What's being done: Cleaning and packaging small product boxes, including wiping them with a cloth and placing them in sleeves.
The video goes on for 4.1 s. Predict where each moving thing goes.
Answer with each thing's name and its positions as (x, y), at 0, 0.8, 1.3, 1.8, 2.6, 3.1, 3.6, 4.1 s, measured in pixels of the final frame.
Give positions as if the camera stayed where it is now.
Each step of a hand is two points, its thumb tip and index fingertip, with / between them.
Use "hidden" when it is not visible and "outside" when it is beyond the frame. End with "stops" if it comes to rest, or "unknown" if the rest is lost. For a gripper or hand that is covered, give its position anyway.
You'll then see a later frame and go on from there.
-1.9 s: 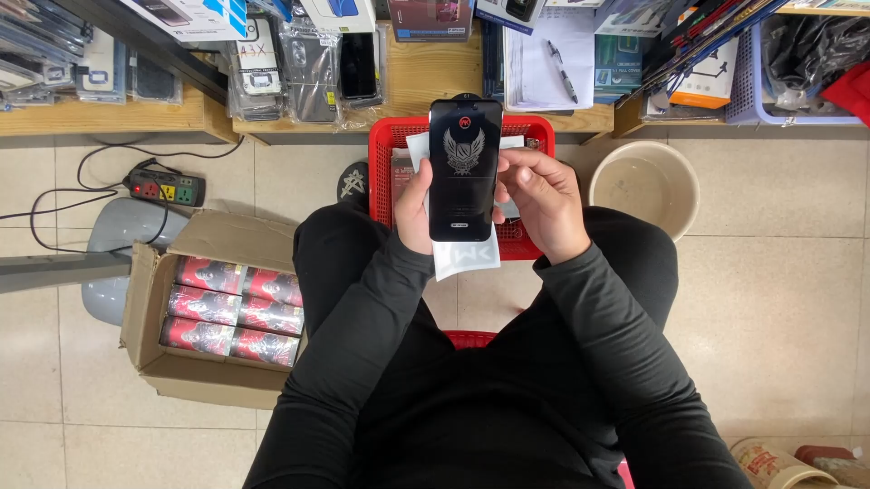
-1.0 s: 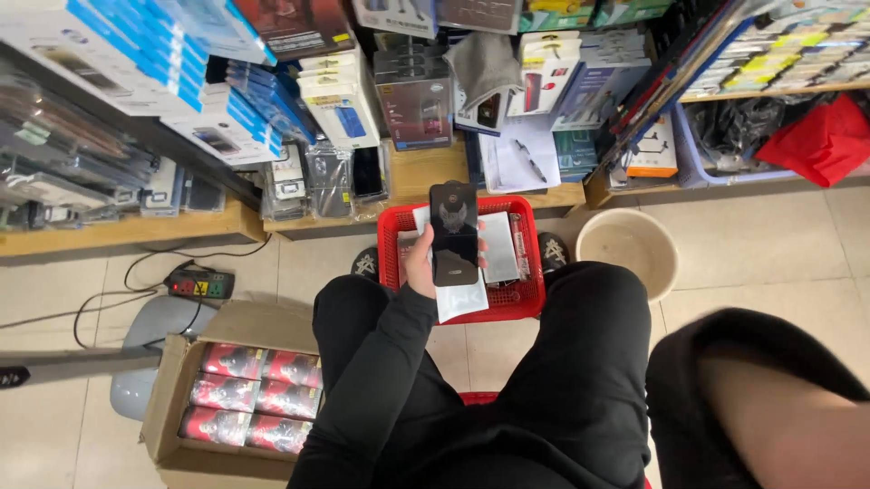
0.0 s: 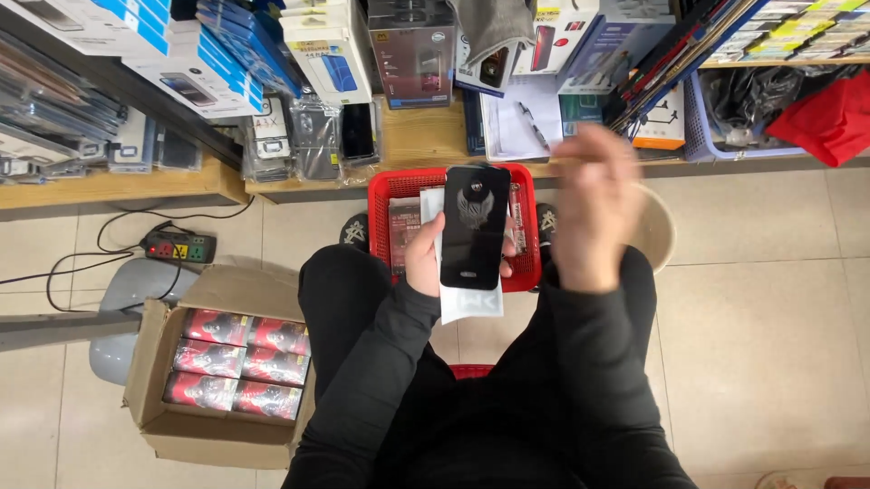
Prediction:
black glass screen protector: (474, 227) (570, 176) (537, 215) (522, 217) (529, 216) stops
white paper sleeve: (469, 296) (485, 271) (476, 223) (478, 226) (482, 227) (479, 230) (485, 230) (468, 245)
left hand: (445, 215)/(502, 206) (497, 246)/(502, 249) (472, 224)/(467, 233) (473, 226)/(468, 231) (477, 233)/(473, 234) (478, 239)/(463, 241) (478, 240)/(467, 240) (475, 214)/(472, 219)
right hand: (599, 175)/(586, 139) (632, 134)/(582, 111) (562, 158)/(507, 151) (529, 165)/(501, 146) (539, 158)/(506, 142) (522, 165)/(492, 151) (539, 153)/(510, 139) (531, 157)/(503, 152)

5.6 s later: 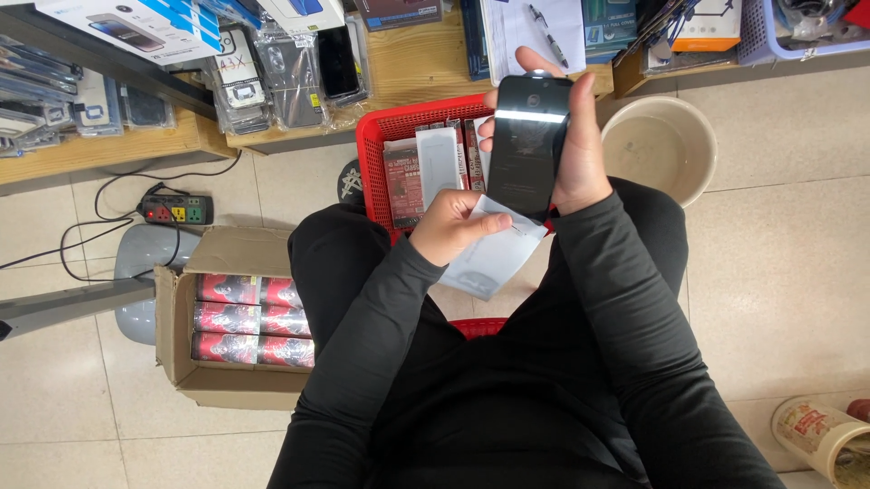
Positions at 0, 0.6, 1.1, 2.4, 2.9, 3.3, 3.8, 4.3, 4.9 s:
black glass screen protector: (526, 147) (456, 164) hidden hidden hidden hidden hidden hidden hidden
white paper sleeve: (491, 250) (458, 224) (462, 198) (446, 196) (417, 179) (467, 188) (465, 219) (412, 170) (433, 174)
left hand: (510, 219)/(493, 232) (463, 170)/(460, 176) (466, 168)/(460, 165) (447, 156)/(442, 159) (365, 116)/(381, 118) (451, 156)/(449, 169) (456, 155)/(451, 185) (385, 108)/(405, 124) (402, 149)/(403, 142)
right hand: (589, 76)/(517, 56) (478, 138)/(453, 137) (474, 168)/(470, 128) (458, 169)/(460, 124) (423, 235)/(433, 256) (464, 154)/(462, 183) (468, 139)/(477, 171) (439, 178)/(441, 201) (444, 196)/(450, 188)

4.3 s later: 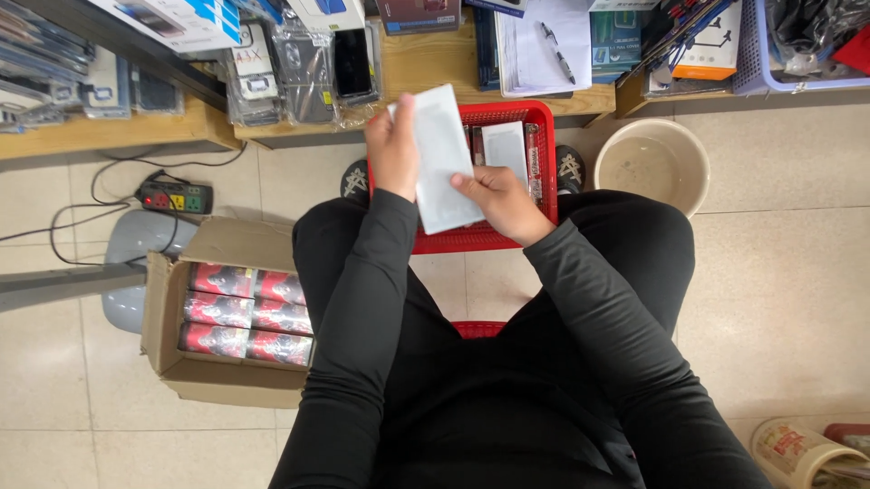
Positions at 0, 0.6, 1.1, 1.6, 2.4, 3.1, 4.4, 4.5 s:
white paper sleeve: (438, 159) (431, 178) (443, 160) (454, 162) stops
white paper sleeve: (504, 152) (504, 152) (504, 152) (504, 152) (510, 165) (505, 162) (446, 139) (434, 145)
left hand: (406, 103)/(423, 121) (418, 145)/(419, 139) (437, 153)/(433, 154) (447, 160)/(441, 161) (461, 174)/(454, 172) (460, 172)/(450, 167) (421, 148)/(494, 165) (412, 145)/(487, 159)
right hand: (452, 175)/(452, 199) (450, 197)/(455, 190) (455, 197)/(468, 189) (497, 185)/(528, 167) (499, 186)/(530, 175) (513, 169)/(520, 170) (454, 221)/(454, 220) (455, 232)/(453, 225)

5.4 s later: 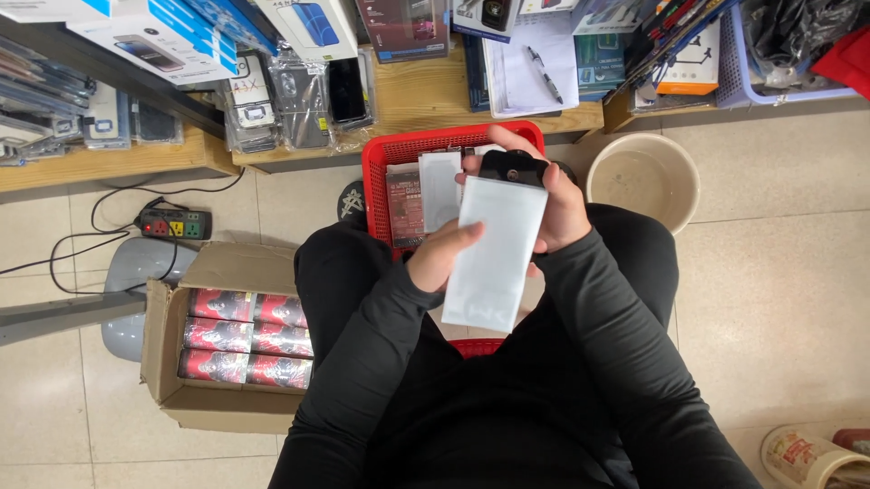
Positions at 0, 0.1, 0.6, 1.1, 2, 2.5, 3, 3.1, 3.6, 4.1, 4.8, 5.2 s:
white paper sleeve: (493, 254) (502, 262) (507, 269) (476, 300) (407, 261) (442, 273) (446, 280) (393, 168) (404, 159) (469, 283) (415, 172) (481, 266)
black glass screen protector: (514, 171) (520, 176) (573, 153) (480, 232) (411, 192) (439, 208) (445, 213) (432, 202) (434, 206) (463, 224) (451, 212) (451, 211)
left hand: (485, 227)/(519, 218) (493, 236)/(528, 227) (501, 242)/(552, 236) (451, 199)/(503, 196) (369, 166)/(429, 151) (398, 176)/(451, 164) (414, 180)/(463, 174) (395, 174)/(436, 158) (390, 170)/(453, 161) (439, 190)/(475, 189) (419, 184)/(456, 172) (418, 177)/(469, 173)
right hand: (552, 164)/(490, 128) (564, 168)/(493, 135) (651, 104)/(597, 80) (509, 162)/(467, 155) (426, 294)/(392, 244) (453, 249)/(422, 201) (475, 232)/(458, 165) (446, 268)/(422, 206) (430, 273)/(401, 224) (476, 222)/(464, 154) (476, 210)/(469, 140) (491, 204)/(471, 139)

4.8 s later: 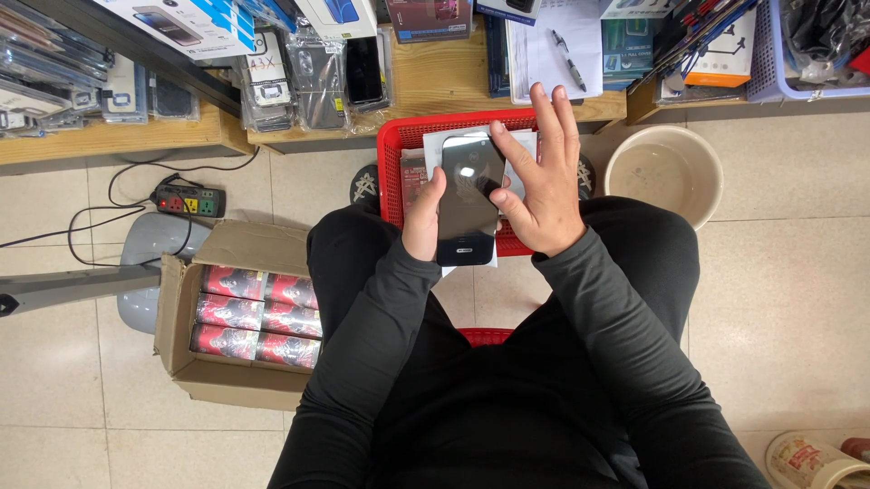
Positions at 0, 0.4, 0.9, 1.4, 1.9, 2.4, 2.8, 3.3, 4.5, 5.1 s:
white paper sleeve: (434, 156) (497, 255) (465, 220) (430, 202) (432, 218) (431, 215) (432, 214) (405, 190) (467, 194) (459, 195)
black glass screen protector: (469, 198) (469, 198) (432, 175) (388, 157) (399, 159) (397, 157) (399, 159) (420, 168) (488, 197) (523, 191)
left hand: (437, 169)/(475, 158) (437, 161)/(489, 159) (411, 155)/(434, 133) (348, 137)/(389, 109) (350, 137)/(396, 109) (343, 140)/(365, 106) (346, 141)/(364, 105) (379, 142)/(385, 107) (509, 201)/(471, 120) (474, 175)/(457, 123)
right hand: (496, 196)/(492, 124) (513, 190)/(495, 123) (478, 234)/(450, 171) (464, 263)/(430, 205) (436, 291)/(405, 234) (476, 253)/(445, 193) (472, 260)/(442, 197) (464, 287)/(429, 233) (497, 178)/(501, 124) (573, 136)/(516, 111)

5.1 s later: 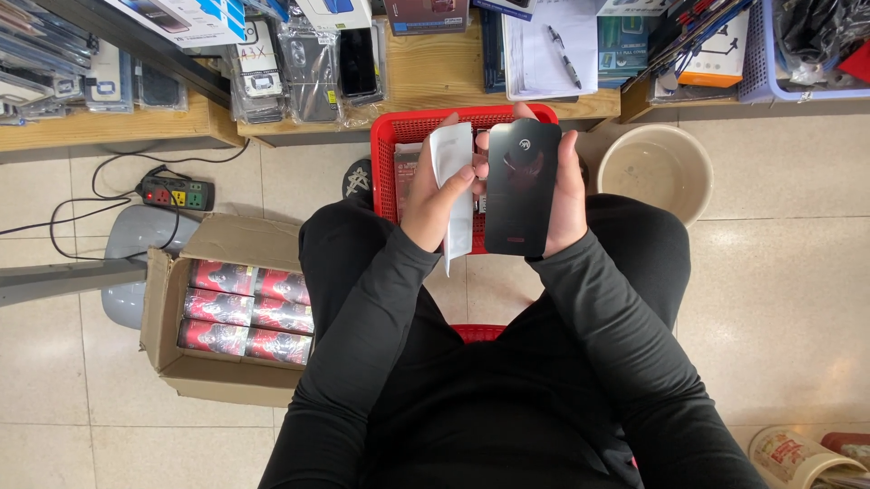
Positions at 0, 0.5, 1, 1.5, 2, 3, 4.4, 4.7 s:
white paper sleeve: (455, 190) (458, 194) (459, 196) (456, 195) (457, 189) (477, 180) (469, 221) (475, 197)
black glass screen protector: (521, 187) (522, 191) (521, 191) (518, 188) (518, 185) (529, 188) (560, 142) (553, 144)
left hand: (471, 170)/(454, 117) (473, 175)/(461, 120) (473, 171)/(465, 122) (470, 167)/(461, 121) (463, 163)/(455, 122) (486, 182)/(487, 177) (484, 179)/(479, 186) (482, 177)/(483, 179)
right hand: (572, 132)/(514, 106) (579, 144)/(513, 114) (576, 140)/(511, 112) (570, 136)/(509, 108) (565, 150)/(524, 106) (571, 151)/(553, 88) (630, 109)/(613, 94) (626, 106)/(613, 100)

